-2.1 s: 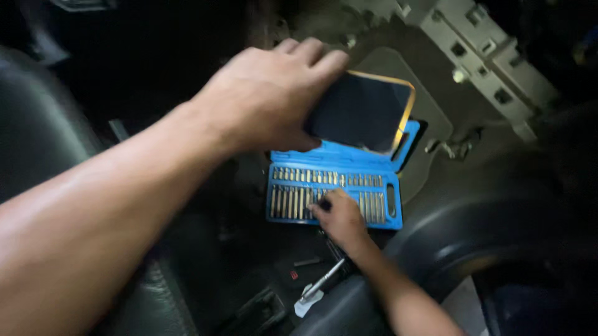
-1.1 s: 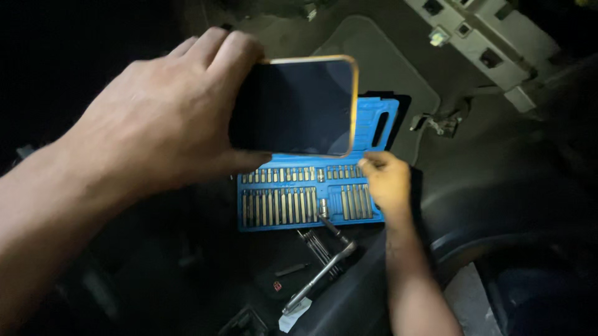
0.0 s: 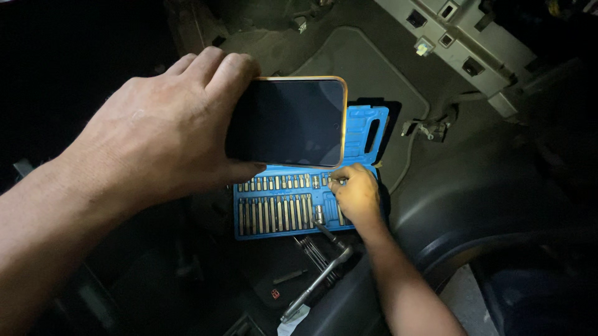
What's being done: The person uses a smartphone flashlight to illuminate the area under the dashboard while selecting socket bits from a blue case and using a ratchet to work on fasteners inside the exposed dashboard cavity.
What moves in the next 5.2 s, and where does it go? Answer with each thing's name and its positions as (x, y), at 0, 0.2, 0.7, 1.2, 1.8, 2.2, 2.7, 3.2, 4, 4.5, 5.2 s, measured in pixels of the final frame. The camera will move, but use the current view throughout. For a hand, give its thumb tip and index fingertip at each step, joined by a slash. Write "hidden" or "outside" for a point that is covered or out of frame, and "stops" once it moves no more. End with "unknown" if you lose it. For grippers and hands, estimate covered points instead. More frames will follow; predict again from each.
smartphone in orange case: (278, 121) (277, 122) (280, 124) (282, 124) (283, 125) (289, 128) (292, 130) (295, 129) (271, 51) (274, 52) (276, 61)
short metal socket bit: (338, 180) (341, 178) (345, 171) (339, 179) (335, 178) (337, 178) (336, 177) (341, 184) outside hidden hidden
left hand: (255, 175)/(239, 67) (255, 175)/(238, 67) (256, 178)/(239, 77) (260, 179)/(240, 70) (259, 177)/(248, 70) (268, 181)/(253, 77) (272, 184)/(255, 79) (275, 182)/(262, 72) (253, 130)/outside (261, 138)/(199, 14) (266, 145)/(200, 14)
right hand: (329, 184)/(333, 175) (331, 185)/(336, 172) (342, 175)/(343, 164) (332, 182)/(338, 173) (331, 182)/(334, 176) (335, 178)/(335, 173) (340, 175)/(336, 172) (346, 179)/(345, 175) outside outside outside

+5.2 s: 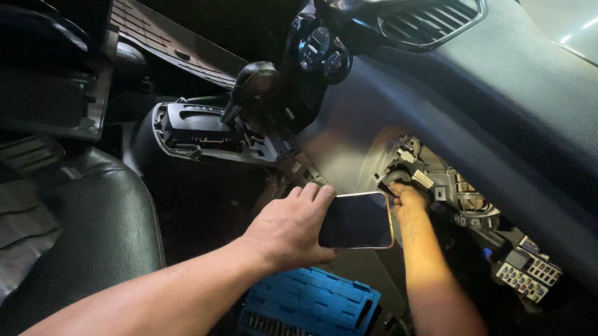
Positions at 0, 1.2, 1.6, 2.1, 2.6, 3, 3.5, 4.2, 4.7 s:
left hand: (333, 257)/(327, 195) (327, 261)/(323, 199) (330, 260)/(325, 198) (326, 257)/(323, 197) (328, 261)/(325, 201) (327, 261)/(326, 203) (325, 256)/(324, 200) (331, 253)/(327, 191) (333, 245)/(338, 188)

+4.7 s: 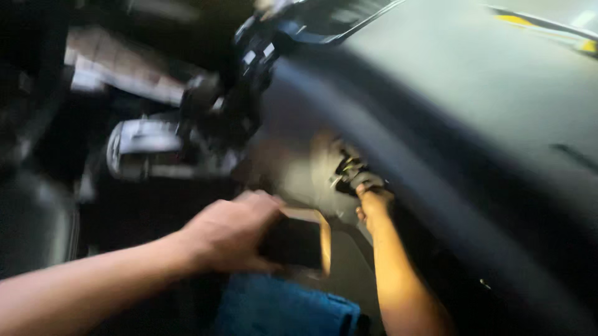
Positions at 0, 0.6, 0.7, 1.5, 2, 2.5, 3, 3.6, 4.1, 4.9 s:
smartphone in orange case: (290, 240) (357, 168) (358, 169) (352, 180) (288, 249) (310, 241) (327, 232) (320, 232) (358, 211) (360, 218)
left hand: (277, 268)/(285, 204) (328, 182)/(331, 174) (330, 181)/(333, 174) (335, 170)/(349, 153) (309, 260)/(307, 253) (327, 253)/(321, 243) (328, 255)/(327, 239) (303, 252)/(321, 226) (340, 223)/(363, 217) (339, 234)/(363, 222)
right hand: (357, 186)/(370, 187) (348, 179)/(356, 176) (350, 173)/(357, 169) (356, 184)/(357, 184) (352, 193)/(350, 192) (351, 172)/(351, 171) (358, 178)/(357, 178) (349, 186)/(347, 197) (345, 181)/(347, 187) (361, 182)/(359, 187)

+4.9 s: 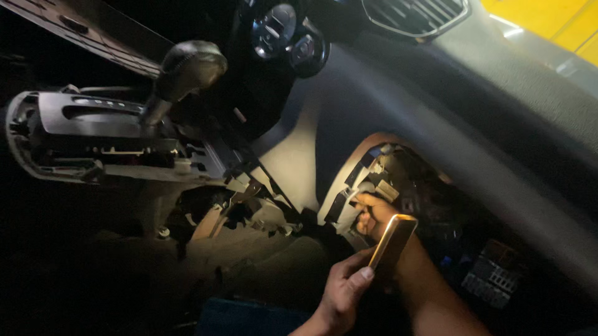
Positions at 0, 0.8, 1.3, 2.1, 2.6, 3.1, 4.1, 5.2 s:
smartphone in orange case: (387, 250) (375, 238) (386, 244) (403, 256) (388, 243) (403, 235) (375, 259) (412, 274)
left hand: (369, 271)/(385, 251) (363, 257)/(373, 237) (373, 270)/(381, 246) (391, 276)/(393, 262) (377, 264)/(376, 253) (398, 257)/(392, 225) (363, 278)/(355, 250) (412, 275)/(405, 250)
right hand: (359, 194)/(356, 199) (362, 193)/(358, 201) (366, 193)/(366, 202) (369, 188)/(364, 192) (366, 194)/(362, 197) (374, 205)/(363, 200) (376, 198)/(370, 198) (373, 215)/(369, 215)

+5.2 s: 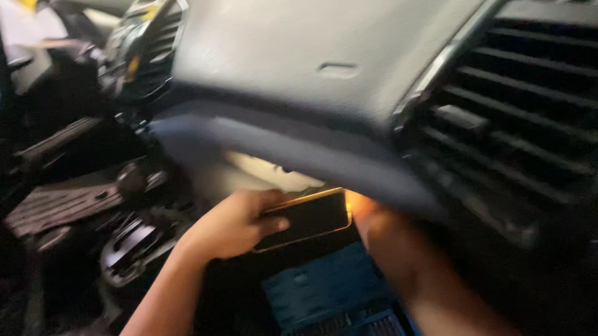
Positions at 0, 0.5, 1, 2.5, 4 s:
smartphone in orange case: (299, 220) (278, 219) (282, 222) (269, 203) (257, 199)
left hand: (286, 227)/(291, 207) (271, 225)/(280, 204) (274, 228)/(278, 211) (259, 204)/(256, 186) (244, 199)/(247, 187)
right hand: (342, 161)/(343, 162) (342, 160)/(343, 161) (345, 160)/(346, 162) (323, 144)/(327, 147) (321, 151)/(326, 144)

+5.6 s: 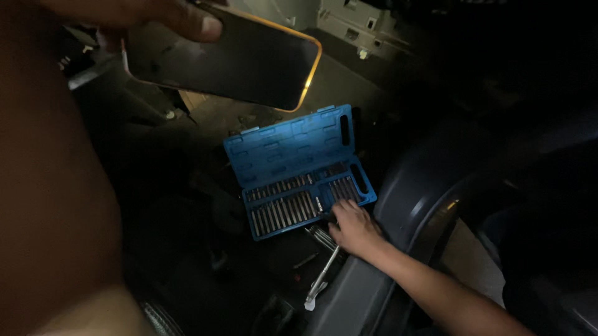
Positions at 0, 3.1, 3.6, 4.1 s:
chrome ratchet wrench: (323, 273) (319, 260) (318, 260) (341, 241)
long dark metal bit: hidden (290, 220) (292, 244) hidden
right hand: (331, 226)/(335, 214) (312, 224)/(304, 204) (320, 211)/(314, 206) (302, 272)/(312, 261)

